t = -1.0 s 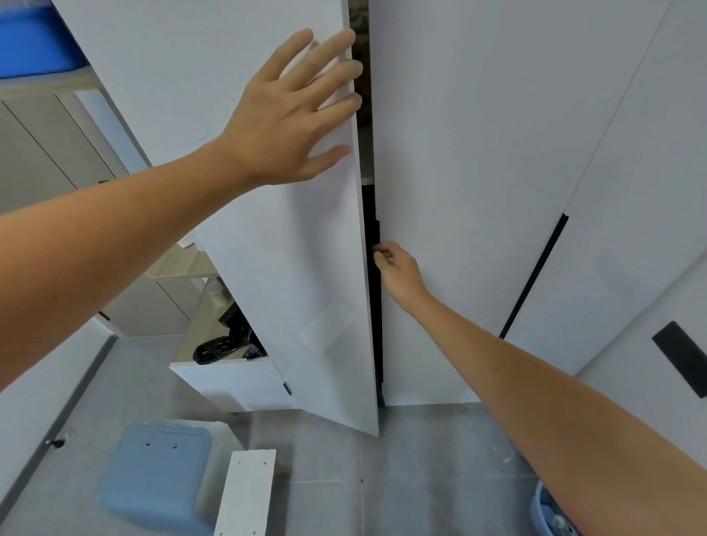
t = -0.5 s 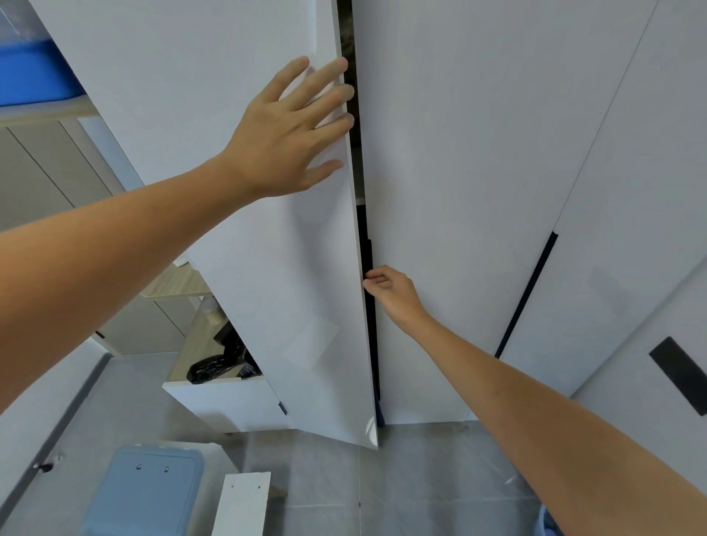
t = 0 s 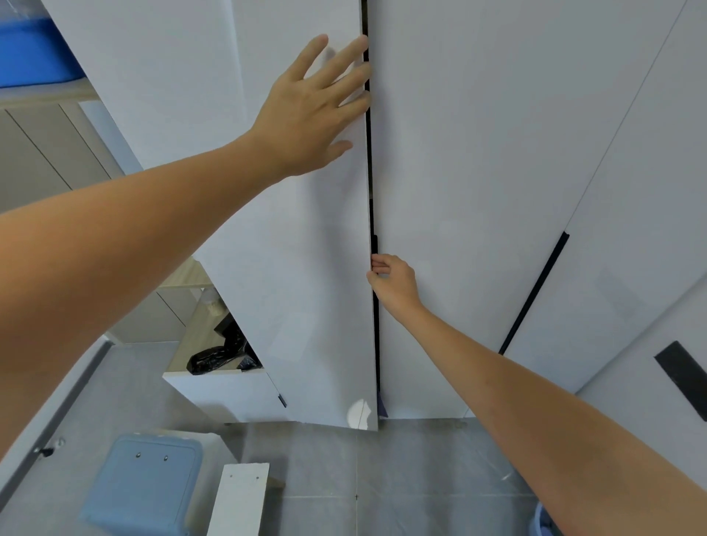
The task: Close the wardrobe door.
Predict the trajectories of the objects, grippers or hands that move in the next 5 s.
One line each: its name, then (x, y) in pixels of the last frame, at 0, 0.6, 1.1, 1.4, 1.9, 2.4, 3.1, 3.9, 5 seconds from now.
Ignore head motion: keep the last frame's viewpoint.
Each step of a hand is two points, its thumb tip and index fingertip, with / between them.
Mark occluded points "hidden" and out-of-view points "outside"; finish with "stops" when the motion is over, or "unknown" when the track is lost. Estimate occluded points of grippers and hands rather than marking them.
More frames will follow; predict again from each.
white wardrobe door: (282, 216) (288, 212) (292, 262) (250, 290) (123, 361) (111, 331) (110, 301) (98, 297) (109, 304)
bunch of clothes on hangers: hidden hidden hidden (303, 345) (303, 345) (303, 345) (328, 304) (319, 302) (304, 307)
left hand: (348, 130)/(354, 82) (354, 125)/(353, 84) (351, 179)/(313, 90) (317, 256)/(248, 165) (146, 360)/(21, 288) (99, 400)/(24, 376) (124, 436)/(51, 403) (98, 427)/(52, 409) (113, 421)/(74, 407)
right hand: (373, 274)/(374, 258) (365, 270)/(372, 249) (344, 303)/(357, 304) (319, 346)/(327, 343) (242, 438)/(239, 414) (325, 362)/(324, 345) (349, 303)/(354, 276) (338, 295)/(345, 283) (306, 302)/(315, 292)

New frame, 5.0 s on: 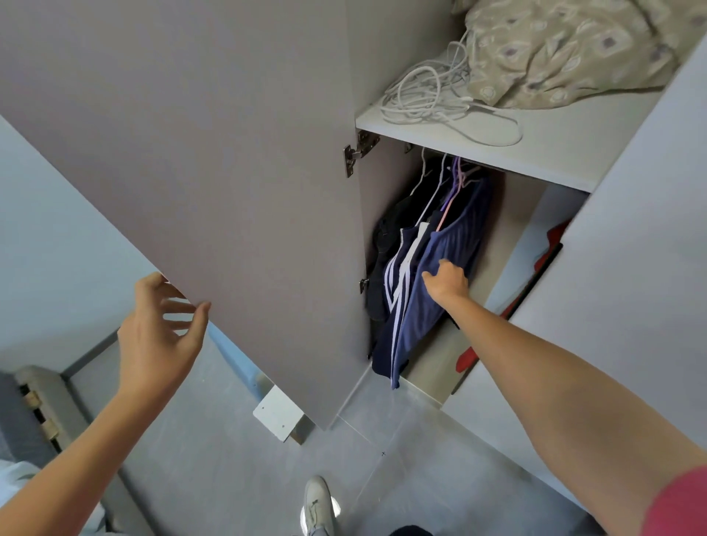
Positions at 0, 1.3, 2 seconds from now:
white wardrobe door: (243, 199) (393, 210) (434, 198)
left hand: (211, 303)/(182, 280) (449, 321)/(491, 256) (512, 245)/(606, 130)
right hand: (426, 272)/(441, 266) (444, 358)/(449, 346) (512, 306)/(595, 300)

